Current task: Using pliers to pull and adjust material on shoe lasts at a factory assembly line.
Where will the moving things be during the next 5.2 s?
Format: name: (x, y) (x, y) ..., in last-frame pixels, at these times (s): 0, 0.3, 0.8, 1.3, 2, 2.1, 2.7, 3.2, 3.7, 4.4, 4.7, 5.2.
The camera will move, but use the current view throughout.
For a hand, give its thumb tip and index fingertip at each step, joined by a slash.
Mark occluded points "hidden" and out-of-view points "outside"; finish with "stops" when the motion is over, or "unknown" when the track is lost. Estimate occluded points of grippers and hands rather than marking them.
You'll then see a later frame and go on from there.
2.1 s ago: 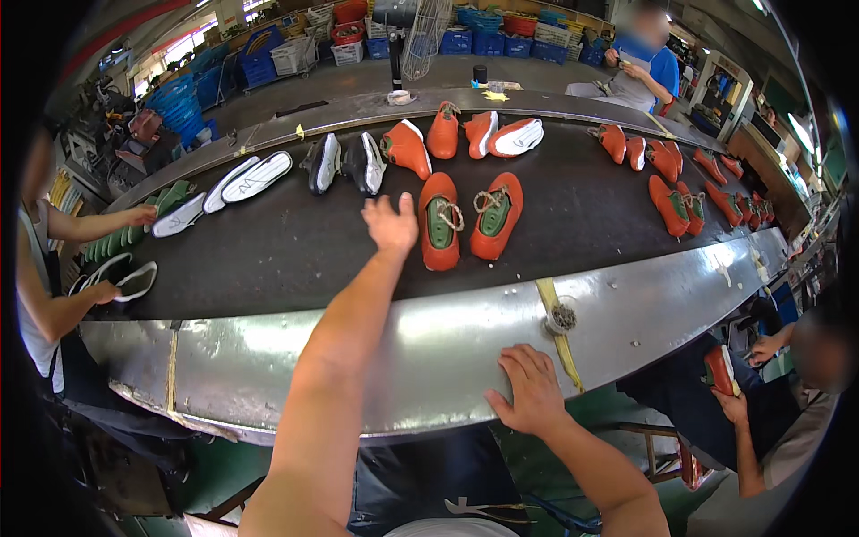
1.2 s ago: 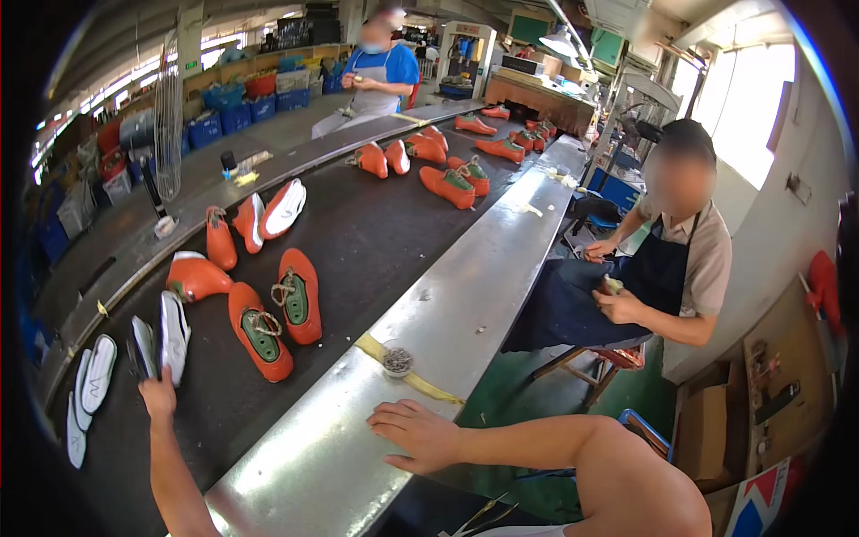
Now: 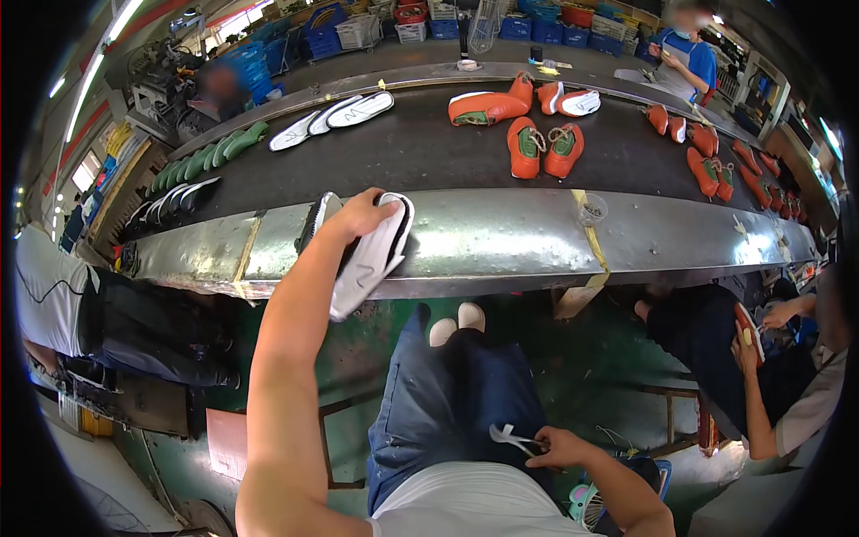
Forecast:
black shoe with white sole on a green last: (372, 258) (453, 377) (461, 398) (470, 400) (467, 409) (467, 402) (462, 402) (465, 368) (472, 390) (486, 400) (485, 396) (468, 413)
metal lasting pliers: (521, 442) (539, 409) (496, 405) (536, 387) (509, 381) (511, 379) (497, 390) (533, 369) (502, 379) (516, 423) (523, 412) (514, 396)
left hand: (395, 211)/(378, 197) (447, 348)/(431, 317) (455, 376)/(445, 340) (472, 421)/(447, 364) (475, 430)/(455, 370) (472, 428)/(455, 364) (470, 416)/(453, 363) (460, 377)/(472, 374) (467, 376)/(456, 357) (469, 431)/(462, 386) (485, 414)/(461, 377) (447, 419)/(460, 387)
right hand: (531, 459)/(533, 441) (531, 438)/(525, 428) (490, 419)/(487, 417) (510, 410)/(511, 397) (478, 407)/(484, 381) (476, 417)/(482, 379) (474, 430)/(483, 386) (501, 401)/(500, 386) (484, 403)/(494, 396) (523, 436)/(526, 421) (531, 432)/(527, 410) (538, 402)/(532, 383)

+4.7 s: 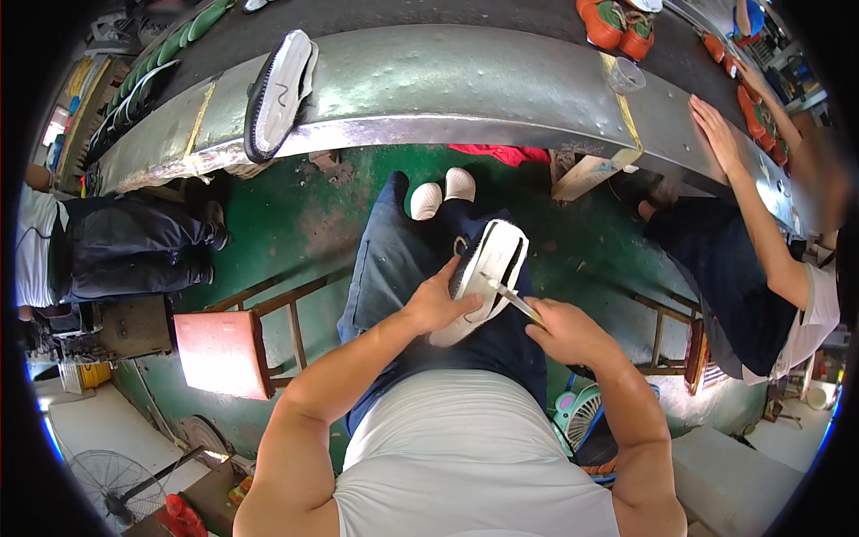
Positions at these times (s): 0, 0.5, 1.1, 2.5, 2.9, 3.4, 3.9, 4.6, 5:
black shoe with white sole on a green last: (481, 279) (461, 299) (487, 284) (480, 294) (475, 288) (471, 298) (476, 299) (469, 288) (476, 289)
metal lasting pliers: (518, 302) (512, 279) (500, 309) (496, 304) (531, 305) (537, 311) (502, 305) (498, 294) (497, 269)
left hand: (479, 302)/(452, 253) (434, 305)/(451, 266) (468, 307)/(450, 266) (460, 309)/(443, 273) (440, 320)/(445, 254) (477, 279)/(468, 265) (449, 297)/(453, 287) (465, 288)/(460, 251) (464, 292)/(473, 260)
right hand: (533, 332)/(529, 302) (544, 295)/(539, 269) (516, 334)/(516, 305) (506, 314)/(516, 314) (521, 330)/(519, 325) (533, 344)/(532, 328) (520, 335)/(527, 319) (496, 319)/(496, 315) (504, 283)/(509, 295)

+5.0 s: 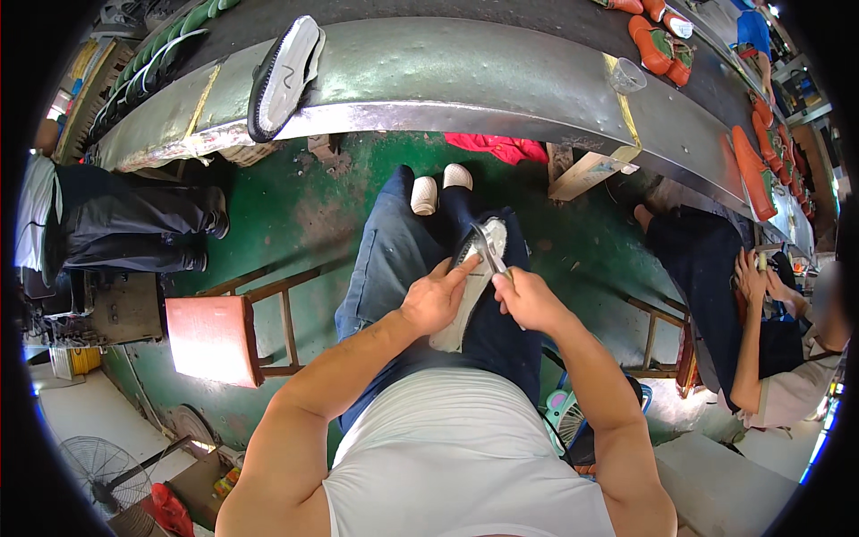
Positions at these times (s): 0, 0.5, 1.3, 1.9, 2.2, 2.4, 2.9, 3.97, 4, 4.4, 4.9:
black shoe with white sole on a green last: (471, 279) (470, 285) (466, 23) outside outside stops
black shoe with white sole on a green last: (285, 78) (285, 78) (285, 78) (271, 83) (264, 86) (298, 133) (449, 276) (446, 290) stops
metal lasting pliers: (493, 260) (487, 294) (508, 288) (512, 288) (506, 283) (510, 286) (491, 241) (488, 292) (490, 292) (512, 270) (482, 280)
left hand: (459, 283)/(469, 251) (458, 305)/(443, 264) (413, 84)/(408, 65) (387, 2)/outside (290, 22)/(287, 38) (279, 56)/(306, 62) (443, 269)/(455, 206) (448, 251)/(453, 212) (450, 257)/(455, 214) (447, 242)/(453, 213) (447, 240)/(450, 211)
right hand: (499, 274)/(503, 288) (491, 307)/(504, 311) (519, 295)/(503, 309) (521, 293)/(499, 307) (518, 288)/(498, 304) (518, 292)/(499, 306) (471, 286)/(494, 256) (485, 317)/(487, 312) (484, 317)/(486, 310) (511, 302)/(502, 289) (477, 300)/(470, 299)

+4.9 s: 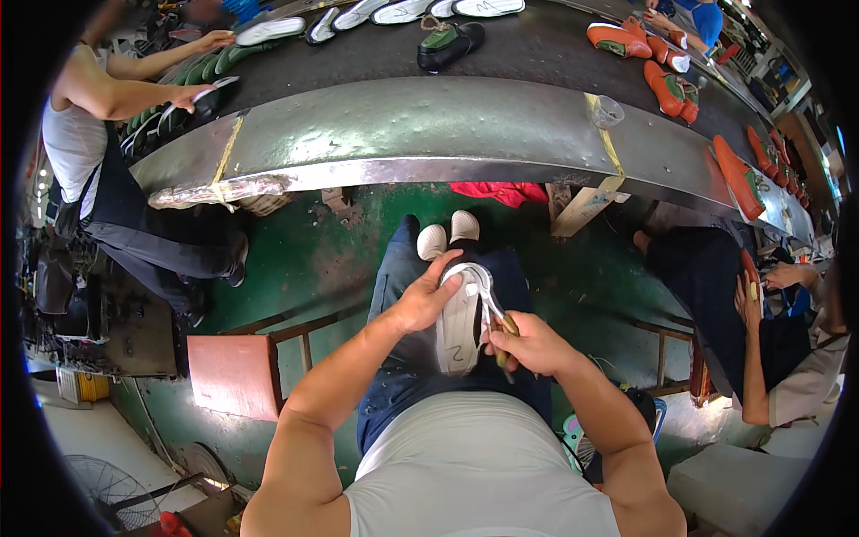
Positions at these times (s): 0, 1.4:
metal lasting pliers: (494, 311) (515, 285)
left hand: (461, 278)/(462, 253) (452, 307)/(458, 281)
right hand: (491, 329)/(484, 329) (485, 321)/(510, 308)

